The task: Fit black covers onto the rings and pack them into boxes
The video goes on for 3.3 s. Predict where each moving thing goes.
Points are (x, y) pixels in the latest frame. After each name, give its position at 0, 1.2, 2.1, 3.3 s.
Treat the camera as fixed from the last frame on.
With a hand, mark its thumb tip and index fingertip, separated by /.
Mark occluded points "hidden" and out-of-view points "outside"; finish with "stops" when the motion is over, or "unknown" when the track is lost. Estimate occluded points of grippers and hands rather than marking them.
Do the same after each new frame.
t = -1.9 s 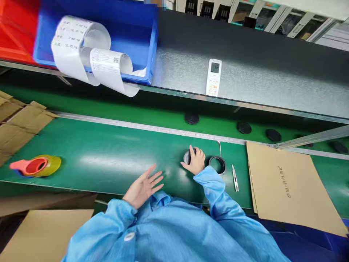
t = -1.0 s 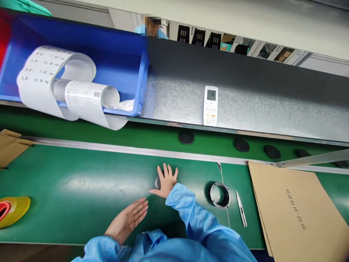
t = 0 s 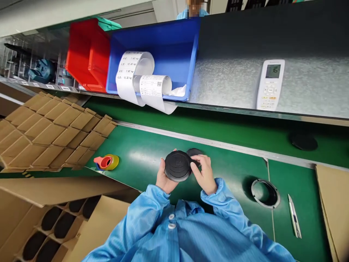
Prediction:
round black cover: (195, 154) (195, 154) (195, 154) (88, 222)
round black cover: (178, 166) (173, 197) (262, 184) (150, 197)
black plastic ring: (265, 193) (265, 193) (260, 187) (153, 198)
left hand: (164, 158)/(175, 151) (154, 181)/(176, 172) (196, 175)/(202, 177) (98, 225)/(73, 221)
right hand: (190, 165)/(188, 163) (189, 199)/(178, 179) (250, 185)/(270, 175) (148, 203)/(146, 180)

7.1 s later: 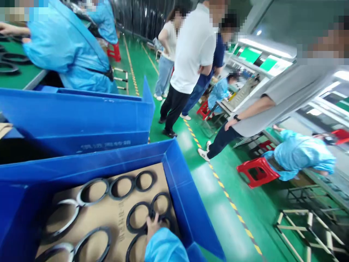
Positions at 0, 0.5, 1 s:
bunch of black rings: (150, 217) (153, 240) hidden
right hand: (151, 228)/(146, 217) (158, 245)/(155, 231) unknown

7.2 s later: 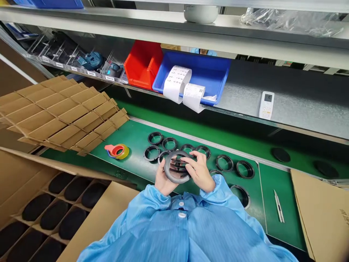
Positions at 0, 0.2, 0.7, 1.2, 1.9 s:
round black cover: (178, 167) (171, 171) (171, 176) (178, 177) (189, 180)
left hand: (166, 158)/(177, 155) (159, 162)/(171, 156) (158, 165)/(171, 162) (164, 167)/(178, 166) (188, 172)/(193, 172)
right hand: (187, 164)/(182, 159) (180, 167)/(174, 164) (182, 174)/(173, 169) (194, 172)/(181, 169) (184, 200)/(191, 166)

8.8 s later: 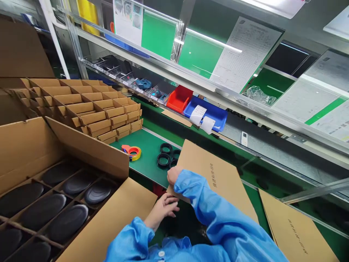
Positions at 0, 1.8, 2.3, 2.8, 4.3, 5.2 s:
flat cardboard sheet: (214, 178) hidden hidden hidden (208, 164) (208, 164)
cardboard divider grid: (79, 96) (73, 91) (29, 67) (103, 98) (213, 162) (217, 156)
right hand: (168, 175)/(171, 177) (102, 122)/(100, 117) (96, 98)/(103, 99) (163, 136)/(162, 139) (227, 178)/(222, 177) (227, 170)/(224, 172)

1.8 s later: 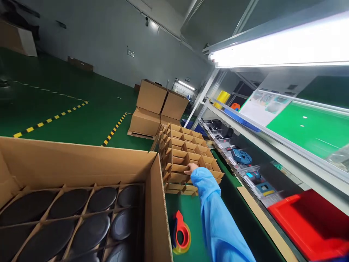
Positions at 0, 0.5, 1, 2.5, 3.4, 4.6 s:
cardboard divider grid: (191, 149) (185, 136) outside hidden hidden hidden
right hand: (186, 172)/(187, 165) (200, 156)/(203, 159) outside unknown

